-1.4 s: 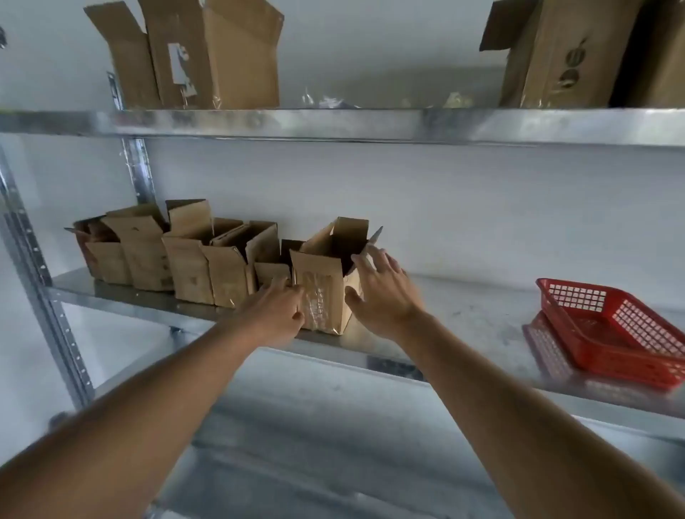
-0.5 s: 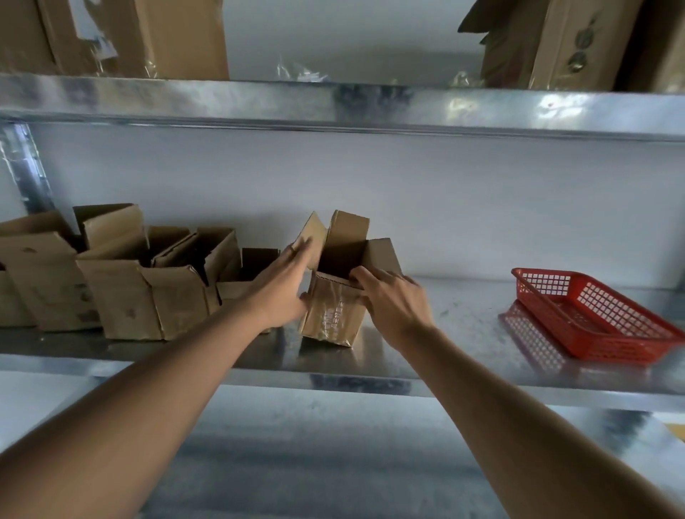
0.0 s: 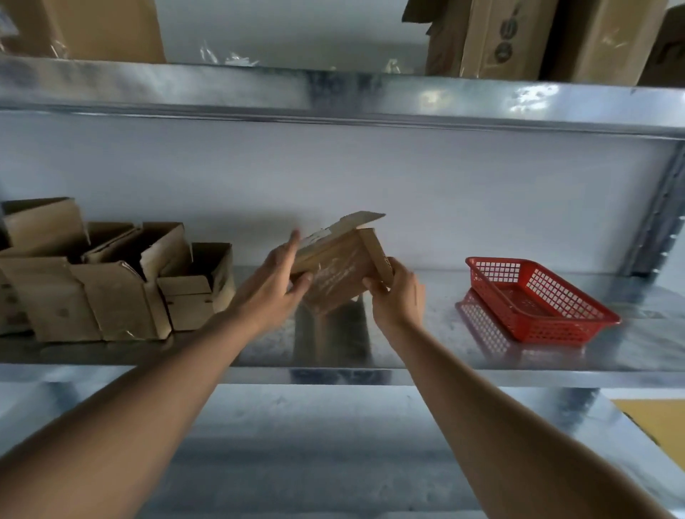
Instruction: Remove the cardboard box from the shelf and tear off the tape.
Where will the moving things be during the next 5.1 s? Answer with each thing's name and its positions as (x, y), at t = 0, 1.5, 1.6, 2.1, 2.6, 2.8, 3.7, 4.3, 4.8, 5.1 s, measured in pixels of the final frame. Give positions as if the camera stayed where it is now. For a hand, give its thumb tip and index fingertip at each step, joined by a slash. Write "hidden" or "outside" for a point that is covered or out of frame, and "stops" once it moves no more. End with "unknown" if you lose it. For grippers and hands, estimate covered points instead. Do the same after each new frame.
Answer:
small taped cardboard box: (337, 268) (386, 310) (382, 309) (386, 307) (384, 308) stops
left hand: (316, 276)/(297, 222) (388, 303)/(396, 277) (379, 304)/(393, 275) (376, 303)/(393, 271) (383, 301)/(391, 273) (383, 302)/(390, 274) (381, 324)/(387, 274) (380, 322)/(386, 273) (379, 321)/(388, 273) (378, 317)/(387, 269)
right hand: (370, 278)/(367, 270) (425, 296)/(408, 276) (414, 294)/(402, 280) (411, 295)/(410, 293) (418, 296)/(405, 295) (415, 287)/(407, 288) (415, 294)/(414, 294) (417, 302)/(413, 298) (427, 310)/(419, 305) (418, 302)/(412, 293)

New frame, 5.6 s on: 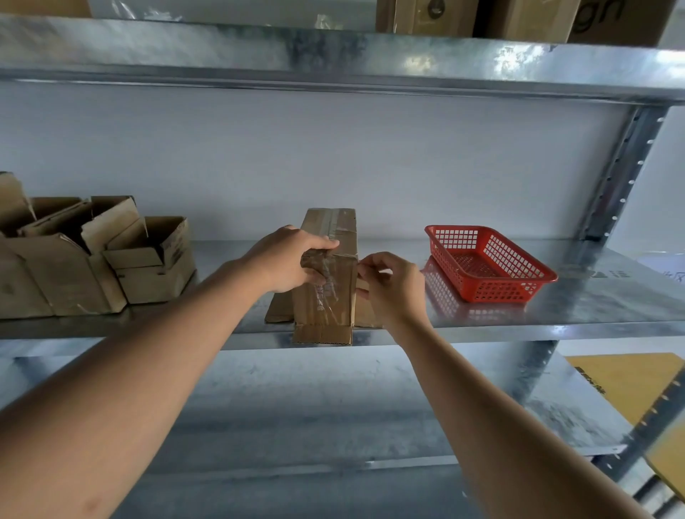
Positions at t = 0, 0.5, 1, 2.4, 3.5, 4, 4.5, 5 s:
left hand: (326, 281)/(337, 234) (325, 284)/(336, 236) (328, 284)/(339, 237) (343, 269)/(338, 231) (343, 286)/(340, 228) (328, 286)/(339, 232) (345, 284)/(346, 228) (343, 286)/(346, 230)
right hand: (363, 269)/(359, 270) (361, 264)/(356, 267) (363, 266)/(359, 271) (365, 262)/(374, 259) (366, 259)/(363, 260) (346, 271)/(332, 260) (371, 275)/(367, 266) (338, 266)/(340, 249)

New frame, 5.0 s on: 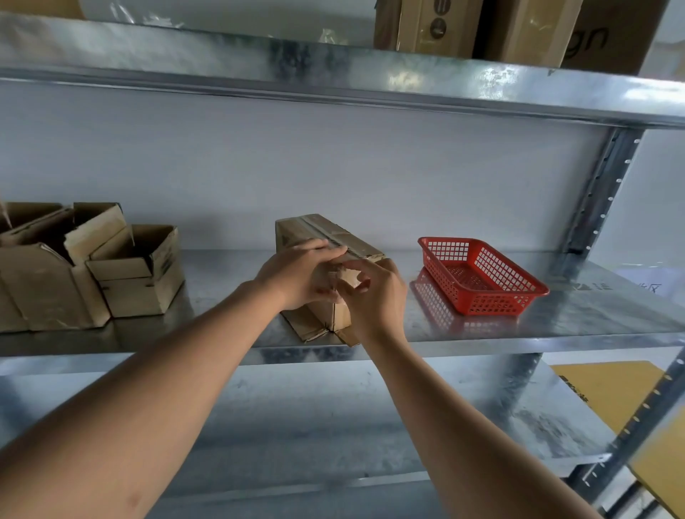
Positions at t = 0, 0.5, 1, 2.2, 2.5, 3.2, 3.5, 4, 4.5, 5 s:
small taped cardboard box: (323, 276) (320, 277) (322, 277) (322, 277) (324, 277) (361, 274) (377, 272) stops
small scrap of clear tape: hidden hidden hidden hidden (367, 276) (422, 244) (453, 260) (463, 285) stops
left hand: (341, 299)/(344, 243) (348, 292)/(346, 242) (358, 293)/(349, 242) (363, 281)/(351, 241) (363, 279)/(352, 242) (391, 272)/(379, 239) (409, 269)/(391, 237) stops
right hand: (337, 279)/(340, 262) (350, 277)/(347, 277) (377, 268)/(383, 257) (355, 304)/(359, 300) (376, 289)/(370, 280) (428, 251)/(424, 248) (459, 254)/(457, 253) (459, 279)/(465, 279) (464, 284)/(461, 281) (468, 283)/(469, 285)

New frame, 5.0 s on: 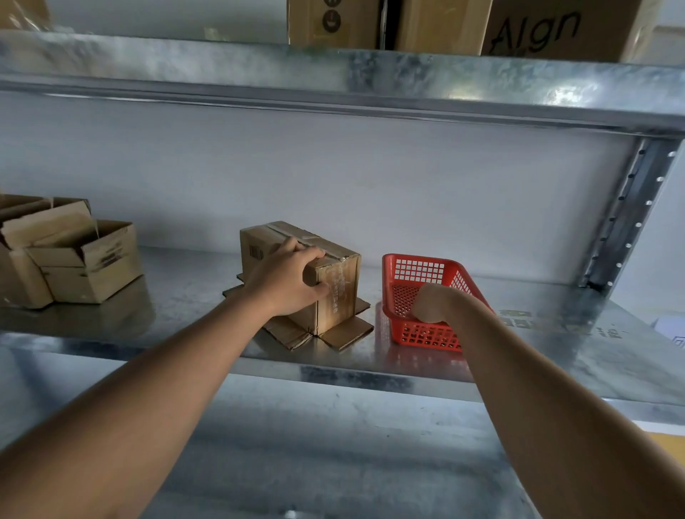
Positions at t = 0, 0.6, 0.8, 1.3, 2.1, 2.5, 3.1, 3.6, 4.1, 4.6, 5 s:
small taped cardboard box: (301, 282) (302, 281) (303, 282) (303, 282) (301, 282) (287, 285) (271, 281) (267, 281) (257, 283) (254, 285) (261, 290)
left hand: (328, 282)/(323, 250) (330, 281)/(324, 250) (329, 281)/(322, 251) (330, 281)/(324, 250) (327, 286)/(321, 253) (301, 292)/(301, 258) (280, 275)/(293, 256) (292, 274)/(307, 246) (299, 278)/(306, 247) (254, 238)/(267, 239) (269, 244)/(274, 241)
right hand: (417, 308)/(422, 311) (424, 310)/(433, 306) (419, 308)/(428, 298) (403, 289)/(414, 290) (342, 268)/(337, 244) (326, 266)/(317, 262) (325, 267)/(317, 263) (332, 264)/(332, 257) (304, 247)/(330, 246) (294, 234)/(304, 234) (295, 254)/(292, 237)

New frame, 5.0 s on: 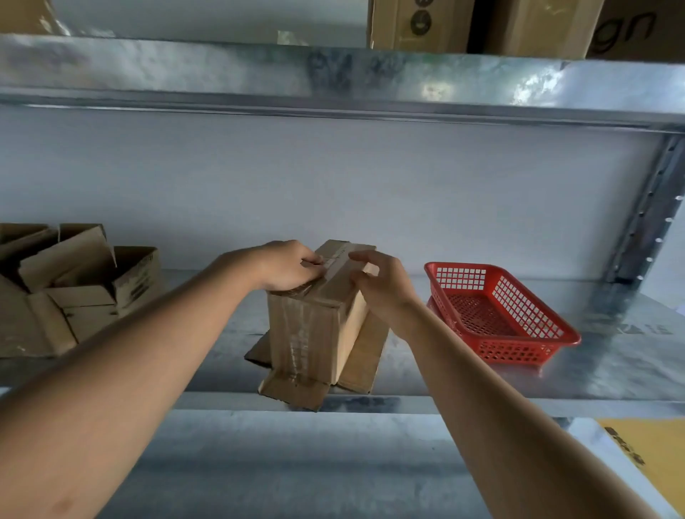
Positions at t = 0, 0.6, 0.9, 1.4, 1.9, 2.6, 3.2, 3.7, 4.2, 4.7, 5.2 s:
small taped cardboard box: (321, 316) (342, 317) (345, 318) (342, 317) (344, 317) (347, 317) (342, 319) (330, 315) (329, 315) (333, 310) (329, 310)
left hand: (329, 266)/(326, 260) (349, 274)/(331, 267) (350, 277)/(366, 273) (368, 283)/(366, 275) (366, 324)/(365, 278) (375, 317)/(371, 272) (362, 331)/(372, 278) (368, 318)/(369, 270) (358, 342)/(365, 272) (368, 335)/(368, 267) (366, 340)/(369, 270)
right hand: (357, 275)/(349, 255) (391, 278)/(374, 283) (379, 316)/(382, 298) (391, 315)/(384, 313) (412, 304)/(393, 298) (375, 293)/(365, 291) (372, 306)/(379, 288) (386, 302)/(379, 302) (386, 299)/(384, 301) (362, 305)/(363, 291) (369, 318)/(361, 318)

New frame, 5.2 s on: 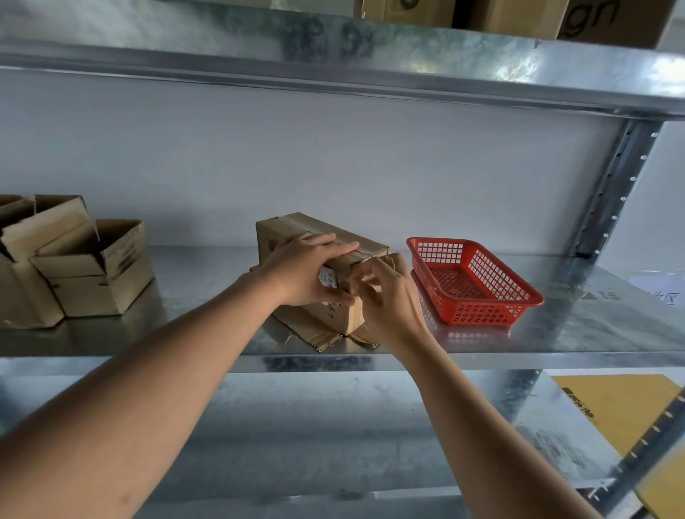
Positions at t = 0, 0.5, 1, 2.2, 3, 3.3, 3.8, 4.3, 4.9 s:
small taped cardboard box: (320, 277) (321, 278) (321, 277) (317, 277) (320, 272) (328, 269) stops
strip of clear tape: hidden hidden hidden hidden (374, 252) (373, 229) (367, 238) (376, 233) (379, 240)
left hand: (356, 303)/(357, 240) (351, 297)/(360, 242) (333, 267)/(359, 244) (334, 264)/(356, 244) (365, 262)/(353, 256) (363, 254)/(366, 241) (368, 246)/(363, 234) (365, 242)/(369, 236) (363, 241)/(364, 233)
right hand: (358, 283)/(352, 283) (361, 274)/(358, 274) (366, 264)/(365, 265) (346, 277)/(351, 290) (396, 254)/(384, 249) (385, 250)/(382, 232) (374, 241)/(364, 236) (368, 231)/(376, 243) (394, 228)/(401, 215)

